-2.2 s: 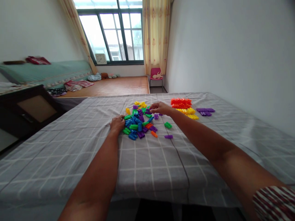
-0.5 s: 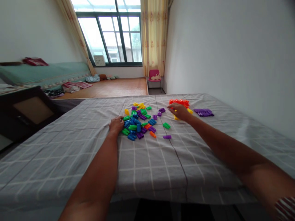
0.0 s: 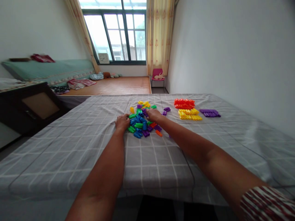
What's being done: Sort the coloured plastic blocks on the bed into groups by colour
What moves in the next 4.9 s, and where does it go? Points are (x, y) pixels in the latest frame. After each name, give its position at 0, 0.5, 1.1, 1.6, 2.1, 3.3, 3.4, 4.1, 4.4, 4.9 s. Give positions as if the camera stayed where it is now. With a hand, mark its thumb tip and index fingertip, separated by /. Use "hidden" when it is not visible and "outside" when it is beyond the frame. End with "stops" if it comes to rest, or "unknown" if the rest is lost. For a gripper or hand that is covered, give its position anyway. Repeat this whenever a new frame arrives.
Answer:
purple plastic block: (146, 114) (186, 100) (209, 111) (211, 112) (211, 112) hidden hidden hidden hidden hidden
purple plastic block: (144, 111) (144, 111) (144, 111) (144, 111) (143, 112) (205, 108) (206, 108) (204, 110) (204, 110) hidden
purple plastic block: hidden hidden hidden hidden hidden (145, 115) (145, 115) (147, 115) (147, 114) (196, 100)
right hand: (148, 118)/(147, 113) (184, 102)/(187, 100) (204, 112)/(210, 112) (186, 108)/(185, 106) (145, 112)/(142, 109) (203, 107)/(206, 109) (204, 107)/(206, 109) (147, 116)/(145, 113) (147, 118)/(146, 116) (195, 104)/(195, 99)

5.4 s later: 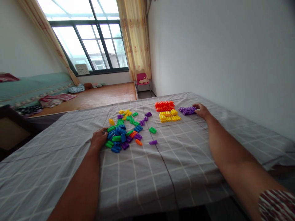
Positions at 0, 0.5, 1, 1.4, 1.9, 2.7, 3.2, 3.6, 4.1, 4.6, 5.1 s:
purple plastic block: (120, 117) (120, 117) (120, 117) (121, 117) (131, 114) (122, 109) (142, 112) (187, 100) (192, 104) (182, 105) (183, 106)
left hand: (106, 132)/(108, 129) (106, 132)/(109, 129) (108, 133)/(111, 130) (108, 133)/(111, 130) (108, 132)/(111, 129) (116, 127)/(116, 125) (111, 127)/(110, 122) stops
right hand: (195, 111)/(193, 106) (196, 111)/(192, 104) (136, 120)/(132, 116) (122, 120)/(121, 117) (132, 116)/(134, 112) (122, 111)/(124, 108) (141, 108)/(141, 107) (183, 105)/(184, 102) (194, 107)/(190, 104) (183, 105)/(181, 104) (184, 109)/(182, 107)

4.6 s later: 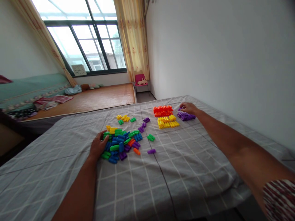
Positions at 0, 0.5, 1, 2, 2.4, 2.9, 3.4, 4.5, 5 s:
purple plastic block: (181, 110) (182, 111) (177, 115) (183, 103) (194, 111) (193, 113) (194, 114) (197, 114) (201, 114)
right hand: (182, 111)/(180, 109) (183, 114)/(181, 112) (178, 114)/(176, 111) (182, 108)/(181, 103) (195, 111)/(195, 109) (194, 115)/(192, 112) (192, 117)/(192, 110) (192, 117)/(193, 113) (196, 115)/(199, 112)

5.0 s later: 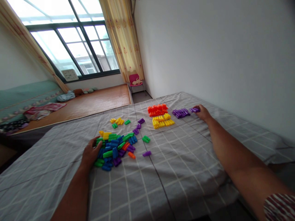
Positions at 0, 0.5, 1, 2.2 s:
purple plastic block: (195, 110) (197, 108) (193, 110) (190, 111)

